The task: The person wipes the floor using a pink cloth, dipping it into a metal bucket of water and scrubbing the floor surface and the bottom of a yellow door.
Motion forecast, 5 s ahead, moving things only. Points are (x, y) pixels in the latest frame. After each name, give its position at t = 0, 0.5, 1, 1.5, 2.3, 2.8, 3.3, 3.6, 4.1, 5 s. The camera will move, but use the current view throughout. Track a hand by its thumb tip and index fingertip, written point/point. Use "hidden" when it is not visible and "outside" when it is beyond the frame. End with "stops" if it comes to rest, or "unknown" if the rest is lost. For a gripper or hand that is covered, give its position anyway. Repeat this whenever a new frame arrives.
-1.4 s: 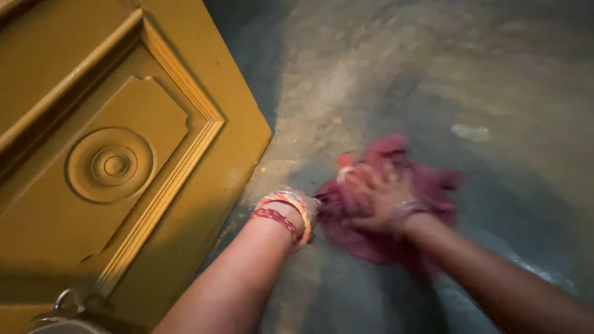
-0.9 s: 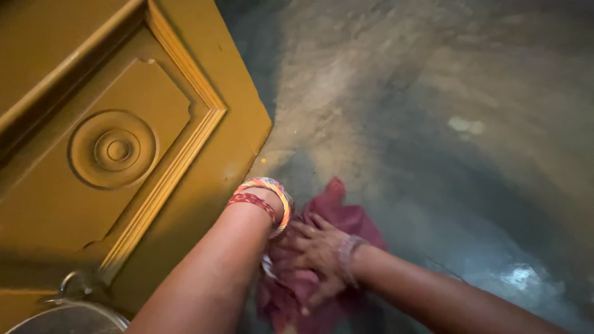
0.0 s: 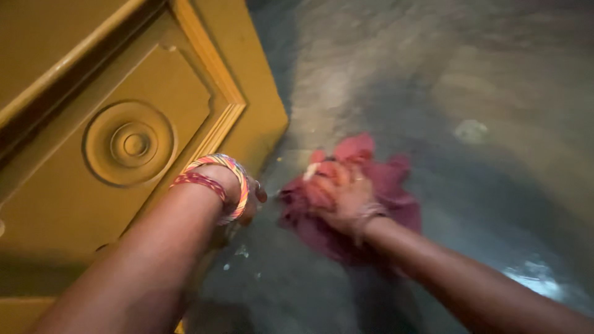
pink cloth: (353, 202) (300, 256) (376, 261) (471, 212) (354, 276) (349, 185) (487, 171) (592, 233) outside outside
left hand: (239, 225)/(264, 196) (244, 227)/(265, 194) (253, 235)/(276, 195) (309, 250)/(334, 207) (314, 264)/(336, 220) (316, 273)/(339, 216) (357, 251)/(378, 205) (482, 226)/(496, 172) outside (564, 236)/(545, 205)
right hand: (311, 212)/(313, 175) (283, 293)/(256, 264) (383, 306)/(343, 272) (445, 228)/(438, 188) outside/(289, 293) (313, 214)/(306, 170) (445, 160)/(461, 127) (578, 228)/outside outside (554, 298)/(554, 238)

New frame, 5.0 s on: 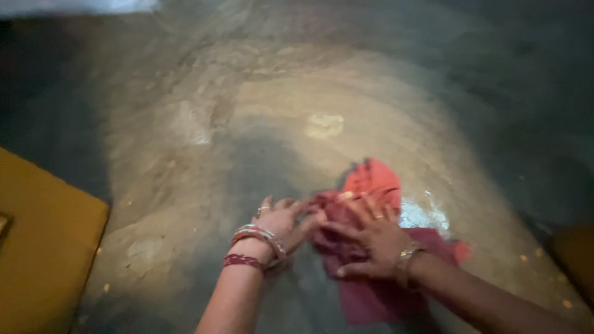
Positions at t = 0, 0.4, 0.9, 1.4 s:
pink cloth: (379, 246) (309, 281) (400, 175) (446, 226)
left hand: (319, 228)/(308, 201) (308, 219)/(299, 208) (331, 248)/(328, 203) (365, 244)/(369, 208)
right hand: (340, 278)/(327, 223) (289, 327)/(243, 309) (369, 177)/(380, 145) (426, 231)/(427, 197)

